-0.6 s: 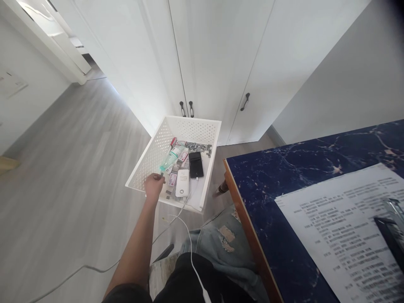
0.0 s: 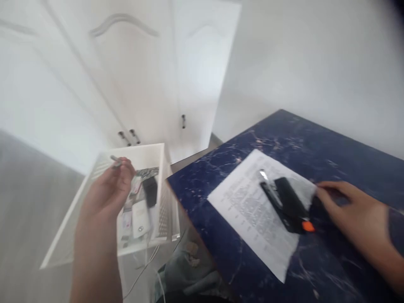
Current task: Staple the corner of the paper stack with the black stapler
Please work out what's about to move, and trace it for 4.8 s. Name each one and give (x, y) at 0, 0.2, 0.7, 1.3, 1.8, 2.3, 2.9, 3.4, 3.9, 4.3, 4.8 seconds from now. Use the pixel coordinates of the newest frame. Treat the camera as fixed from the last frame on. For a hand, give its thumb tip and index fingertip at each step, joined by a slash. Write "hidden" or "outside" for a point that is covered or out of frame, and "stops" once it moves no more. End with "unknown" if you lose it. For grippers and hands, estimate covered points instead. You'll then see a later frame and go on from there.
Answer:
black stapler with orange button: (288, 203) (288, 203) (288, 203) (288, 203) (288, 203) (288, 203) (288, 203) (295, 205) (295, 200) stops
strip of staples: (114, 158) (160, 119) (267, 131) (285, 151) (313, 166) (319, 155) (296, 151) stops
strip of staples: (116, 164) (157, 129) (263, 138) (271, 151) (288, 161) hidden hidden (288, 156) (287, 166) (281, 174) hidden
left hand: (121, 165)/(118, 156) (161, 130)/(158, 120) (269, 134)/(269, 131) (283, 151)/(279, 155) (306, 166)/(304, 166) (279, 167)/(281, 169) (278, 145)/(281, 149) (308, 167)/(304, 163) (303, 176)/(305, 174) (287, 185)/(305, 183) (290, 188)/(302, 186)
right hand: (320, 189)/(319, 187) (318, 191)/(310, 186) (313, 195)/(294, 183) (334, 194)/(315, 182) (330, 184)/(326, 171) (323, 160)/(317, 158) (330, 171)/(319, 169) (314, 212)/(311, 194) (319, 216)/(318, 196) stops

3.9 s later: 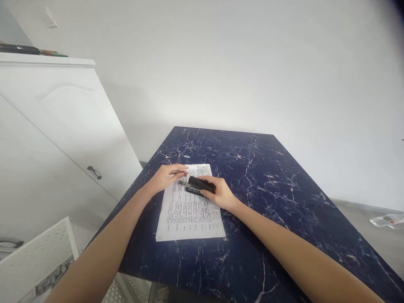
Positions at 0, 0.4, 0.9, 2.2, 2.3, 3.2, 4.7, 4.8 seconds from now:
black stapler with orange button: (200, 186) (200, 185) (200, 185) (199, 186) (201, 186) (189, 190) (228, 189) (230, 190)
strip of staples: (176, 173) (179, 179) hidden (170, 179) (170, 178) hidden hidden hidden
left hand: (185, 174)/(188, 170) (185, 183)/(192, 175) (186, 184)/(192, 178) (178, 185)/(183, 182) (178, 184)/(182, 181) (163, 157)/(165, 159) (213, 175)/(218, 173) (206, 167)/(211, 165)
right hand: (202, 191)/(196, 180) (202, 190)/(196, 180) (202, 190)/(196, 180) (201, 189)/(196, 178) (202, 189)/(197, 178) (189, 194)/(187, 184) (236, 193)/(233, 183) (239, 190)/(235, 178)

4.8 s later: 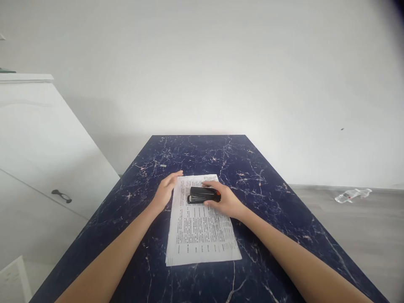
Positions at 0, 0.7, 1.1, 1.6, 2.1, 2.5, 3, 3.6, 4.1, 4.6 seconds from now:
black stapler with orange button: (203, 195) (202, 195) (203, 196) (199, 188) (210, 188) (206, 189) (208, 190) (208, 190) (205, 189) (201, 193)
strip of staples: (181, 166) (181, 166) (181, 166) (181, 166) (181, 166) (181, 166) (161, 166) (161, 175) (175, 182) (181, 191)
strip of staples: hidden hidden hidden (184, 182) (174, 178) (205, 174) (231, 171) (233, 167) stops
left hand: (176, 176)/(183, 174) (158, 171)/(172, 170) (161, 171)/(173, 169) (180, 178)/(189, 177) (173, 180)/(175, 170) (200, 200)/(203, 185) (162, 172)/(163, 169) (165, 175)/(163, 176) (178, 181)/(176, 182) (185, 192)/(187, 190)
right hand: (208, 195)/(204, 184) (216, 190)/(210, 179) (208, 198)/(204, 190) (213, 200)/(200, 195) (212, 194)/(213, 188) (201, 210)/(196, 206) (232, 172)/(231, 173) (223, 176)/(222, 175) (207, 193)/(204, 183) (204, 198)/(200, 188)

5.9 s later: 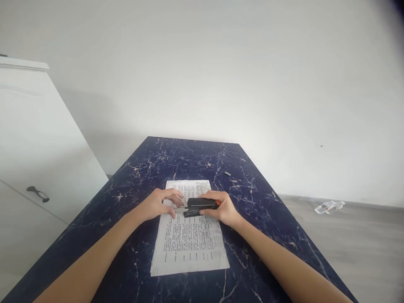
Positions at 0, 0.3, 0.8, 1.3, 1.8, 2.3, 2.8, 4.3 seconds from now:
black stapler with orange button: (201, 206) (195, 217) (198, 199) (197, 200) (203, 196) (221, 205) (223, 209) (206, 214)
stack of printed paper: (189, 226) (189, 226) (189, 226) (190, 226) (186, 215) (174, 193) (178, 197) (175, 200)
left hand: (179, 215)/(185, 199) (187, 229)/(189, 216) (187, 200)/(188, 196) (176, 190)/(174, 185) (170, 187)/(170, 187) (156, 173)/(156, 168) (160, 175)/(159, 174) (159, 177)/(158, 178)
right hand: (200, 213)/(197, 202) (193, 224)/(191, 212) (198, 205)/(198, 195) (201, 200)/(201, 191) (202, 198)/(201, 189) (216, 209)/(212, 200) (219, 214)/(213, 208) (200, 200)/(204, 211)

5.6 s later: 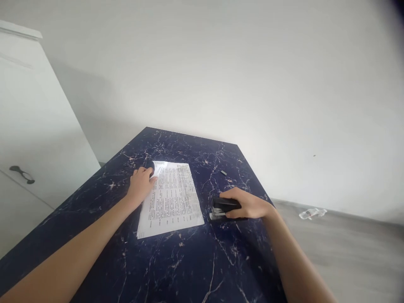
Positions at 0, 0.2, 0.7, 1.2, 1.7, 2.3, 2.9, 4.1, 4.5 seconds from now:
black stapler with orange button: (226, 208) (200, 189) (200, 212) (243, 228) (243, 228) (243, 228) (243, 228) (185, 195) (185, 195)
stack of printed paper: (170, 198) (171, 199) (193, 229) (234, 233) (208, 215) (138, 207) (185, 228) stops
left hand: (155, 176)/(153, 175) (155, 176)/(153, 175) (153, 167)/(150, 171) (149, 165)/(148, 169) (130, 159)/(137, 169) (78, 156)/(73, 170) (167, 192)/(160, 198) (165, 206)/(169, 193) (165, 208)/(169, 192)
right hand: (221, 213)/(220, 210) (200, 192)/(199, 188) (203, 222)/(197, 210) (232, 188)/(233, 179) (190, 178)/(198, 167) (133, 173)/(134, 164) (180, 190)/(173, 182) (199, 195)/(189, 185) (193, 199)/(187, 190)

